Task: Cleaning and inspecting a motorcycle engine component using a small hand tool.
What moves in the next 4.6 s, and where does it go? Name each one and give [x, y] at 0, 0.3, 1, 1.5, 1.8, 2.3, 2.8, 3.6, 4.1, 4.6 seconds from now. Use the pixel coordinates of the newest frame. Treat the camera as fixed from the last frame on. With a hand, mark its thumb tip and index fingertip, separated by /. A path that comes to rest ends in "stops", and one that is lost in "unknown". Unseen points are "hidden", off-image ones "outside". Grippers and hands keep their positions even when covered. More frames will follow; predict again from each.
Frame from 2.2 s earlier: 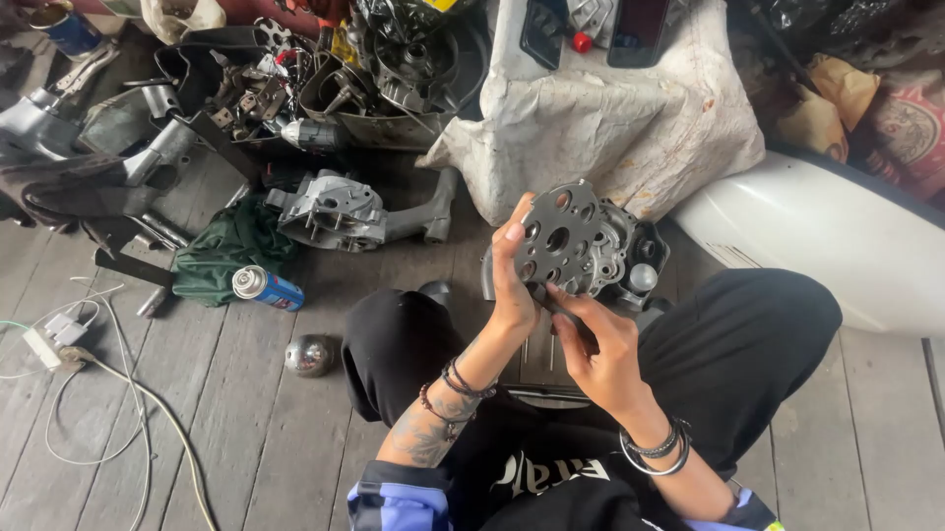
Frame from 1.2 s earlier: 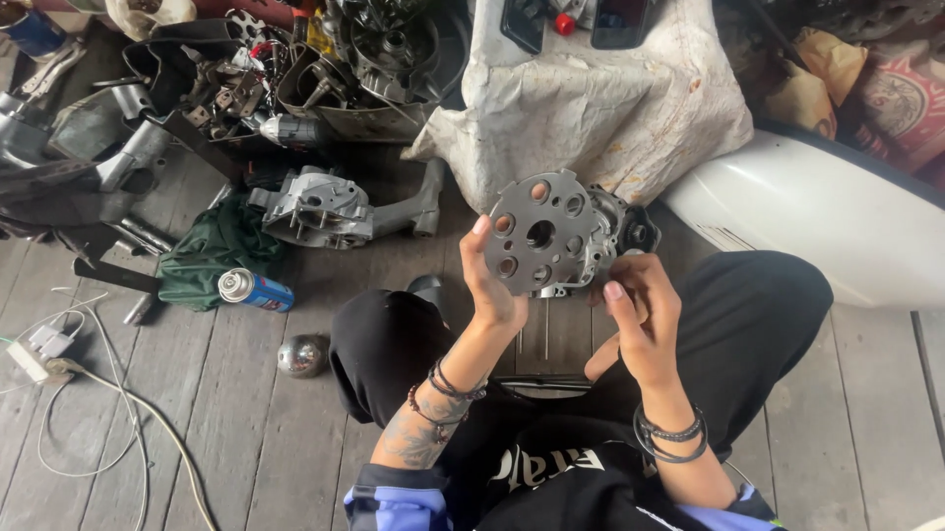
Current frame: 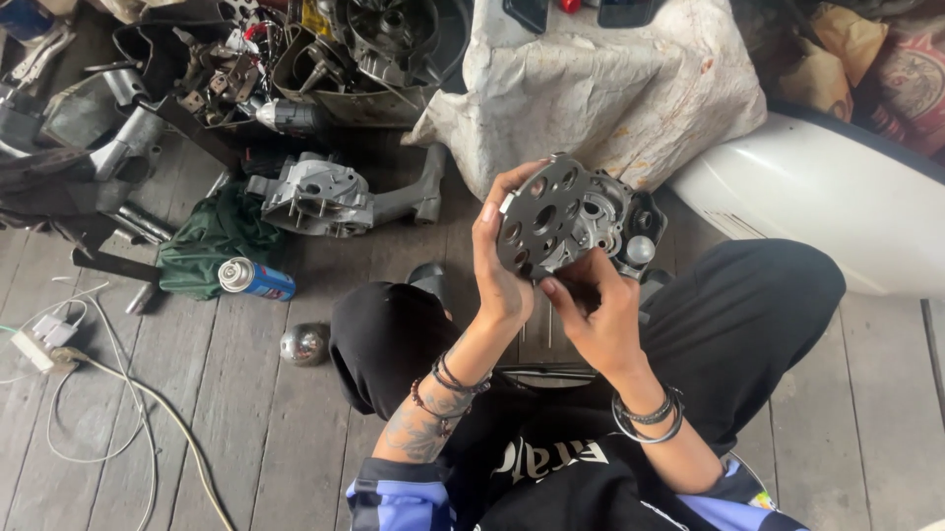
round metal plate with holes: [542, 217] [540, 216] [536, 207] [540, 208] [542, 210] [551, 217] [548, 217] [598, 225] [637, 211] [652, 219]
flat metal hand file: [579, 295] [581, 291] [562, 308] [563, 330] [601, 313] [627, 307] [582, 339] [667, 299] [676, 301] [689, 304]
left hand: [487, 202]/[541, 160] [485, 201]/[536, 160] [501, 213]/[522, 158] [511, 225]/[518, 145] [505, 228]/[519, 149] [496, 221]/[538, 161] [490, 222]/[535, 159] [578, 217]/[574, 183] [614, 243]/[588, 200] [577, 232]/[592, 208]
right hand: [543, 277]/[561, 279] [548, 269]/[564, 272] [569, 317]/[542, 258] [594, 322]/[550, 261] [628, 347]/[577, 276] [574, 287]/[580, 265] [561, 289]/[541, 272] [628, 262]/[628, 257] [642, 264]/[640, 256] [664, 263]/[661, 254]

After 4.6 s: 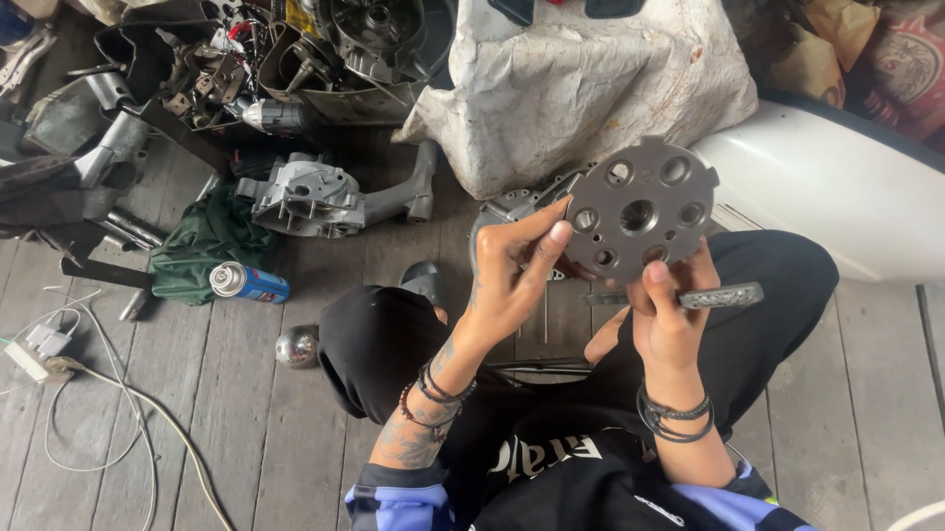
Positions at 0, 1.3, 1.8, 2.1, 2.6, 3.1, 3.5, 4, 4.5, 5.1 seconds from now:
round metal plate with holes: [639, 212] [527, 235] [530, 234] [530, 236] [528, 233] [536, 240] stops
flat metal hand file: [679, 298] [585, 307] [587, 291] [589, 292] [588, 303] [591, 276] [584, 295] [576, 303] [555, 339] [558, 336]
left hand: [563, 228]/[578, 203] [498, 230]/[535, 214] [504, 223]/[539, 210] [504, 224]/[540, 207] [501, 227]/[536, 208] [523, 211]/[545, 211] [515, 220]/[545, 209] [514, 211]/[537, 210] [509, 210]/[518, 210] [516, 217]/[525, 215]
right hand: [653, 257]/[650, 248] [539, 296]/[549, 295] [544, 279]/[555, 279] [546, 277]/[557, 277] [544, 293]/[554, 293] [553, 263]/[570, 267] [538, 285]/[558, 285] [550, 291]/[553, 288] [552, 299]/[551, 267] [555, 284]/[554, 257]

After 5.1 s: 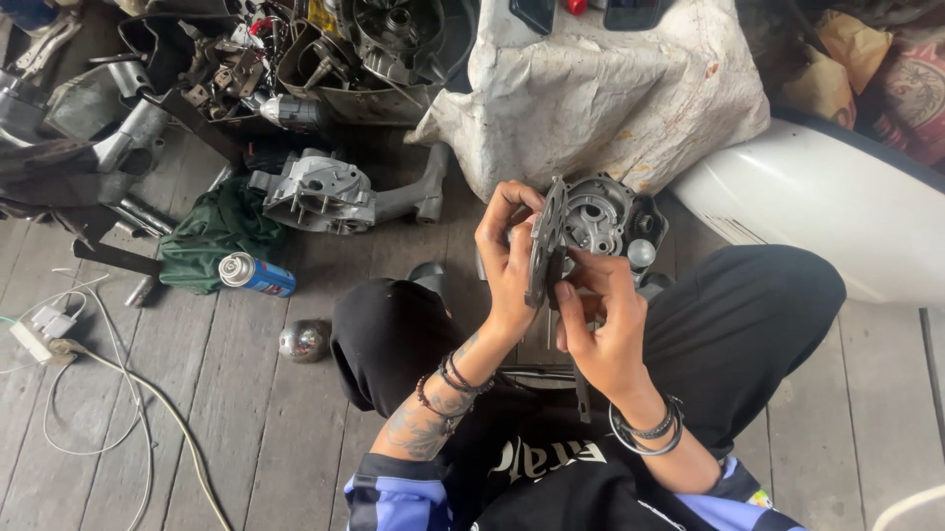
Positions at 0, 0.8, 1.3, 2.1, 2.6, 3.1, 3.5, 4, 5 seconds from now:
flat metal hand file: [570, 336] [569, 337] [561, 346] [582, 313] [578, 337] [586, 319] [585, 334] [587, 322] [594, 328]
right hand: [569, 284]/[569, 258] [569, 290]/[571, 261] [559, 303]/[561, 274] [560, 284]/[562, 258] [546, 314]/[549, 288] [564, 295]/[561, 273] [556, 311]/[555, 287] [560, 298]/[559, 274] [559, 303]/[561, 277]

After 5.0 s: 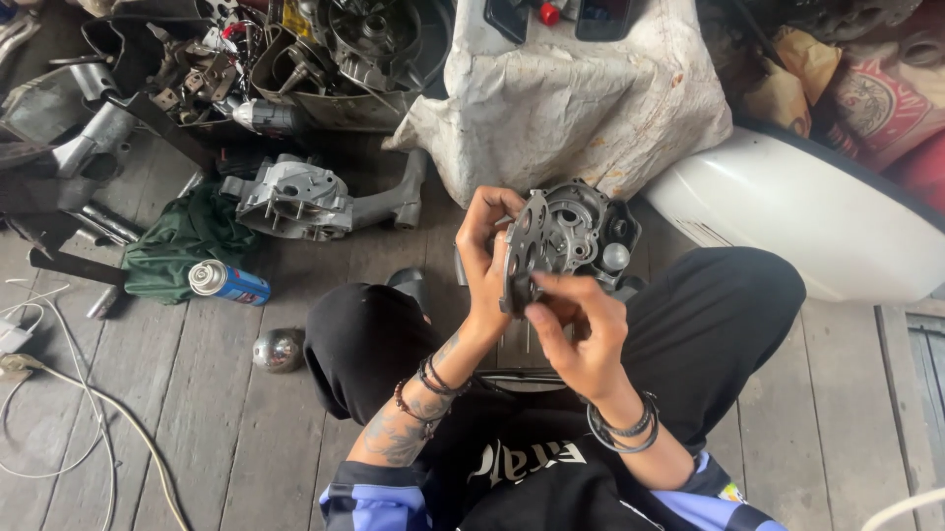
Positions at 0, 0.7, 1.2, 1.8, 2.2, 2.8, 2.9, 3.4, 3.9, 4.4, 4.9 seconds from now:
flat metal hand file: [569, 327] [564, 339] [559, 343] [566, 330] [558, 340] [559, 334] [557, 335] [566, 322] [560, 343] [561, 323] [560, 347]
right hand: [534, 303]/[536, 279] [526, 318]/[527, 292] [526, 317]/[528, 292] [536, 309]/[538, 284] [531, 316]/[533, 289] [540, 311]/[545, 286] [534, 313]/[538, 288] [546, 295]/[545, 272] [532, 318]/[534, 293] [541, 302]/[541, 276] [534, 323]/[537, 300]

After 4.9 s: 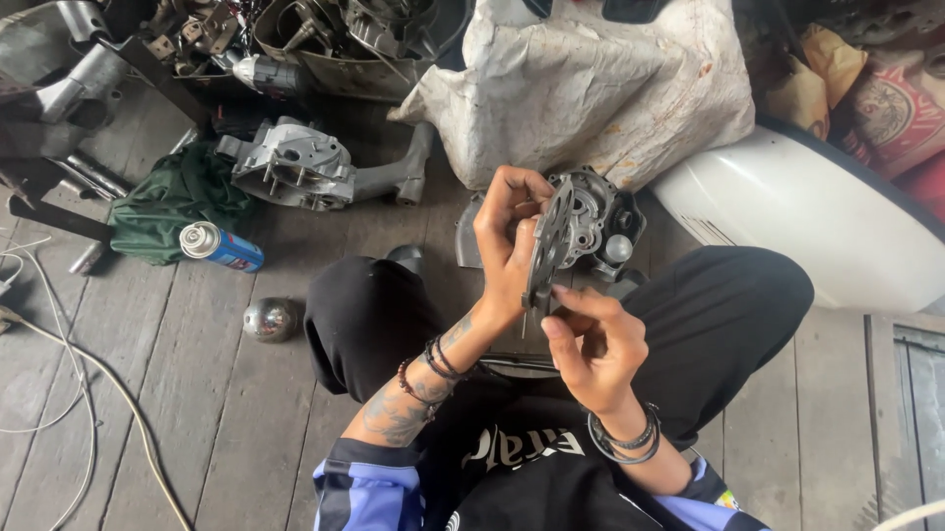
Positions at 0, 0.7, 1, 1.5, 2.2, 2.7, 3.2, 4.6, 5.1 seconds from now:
round metal plate with holes: [548, 243] [553, 242] [555, 244] [550, 243] [552, 246] [561, 250] [558, 247] [668, 241] [760, 232]
flat metal hand file: [576, 338] [578, 326] [581, 323] [574, 336] [577, 332] [587, 333] [584, 327] [675, 324] [702, 291]
left hand: [536, 209]/[546, 190] [540, 213]/[553, 191] [543, 213]/[555, 193] [534, 211]/[545, 190] [540, 208]/[550, 188] [551, 212]/[560, 199] [546, 212]/[557, 198] [663, 204]/[685, 188] [760, 198]/[794, 173]
right hand: [550, 311]/[555, 289] [554, 300]/[558, 277] [558, 300]/[565, 274] [549, 310]/[554, 285] [552, 307]/[560, 281] [557, 309]/[565, 284] [559, 297]/[567, 272] [652, 290]/[666, 265] [712, 290]/[728, 278]

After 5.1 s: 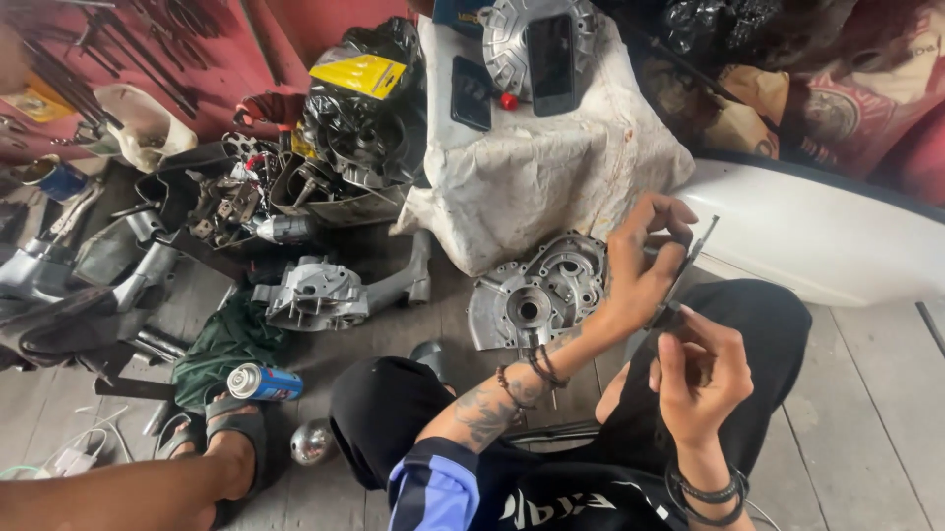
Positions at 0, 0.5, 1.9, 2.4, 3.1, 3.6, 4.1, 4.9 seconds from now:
round metal plate with holes: [682, 276] [709, 291] [731, 316] [729, 321] [729, 323] [733, 332] [741, 344] [742, 348]
flat metal hand file: [661, 336] [685, 350] [696, 412] [691, 436] [695, 441] [720, 443] [718, 446] [725, 453]
left hand: [672, 248]/[689, 223] [712, 247]/[717, 240] [737, 275]/[748, 257] [740, 274]/[752, 265] [740, 278]/[750, 266] [746, 293]/[758, 286] [759, 298]/[763, 296] [753, 300]/[777, 296]
right hand: [668, 334]/[680, 319] [695, 355]/[710, 329] [714, 382]/[737, 344] [699, 392]/[728, 360] [703, 392]/[732, 362] [728, 387]/[758, 356] [732, 395]/[759, 365] [733, 405]/[759, 382]

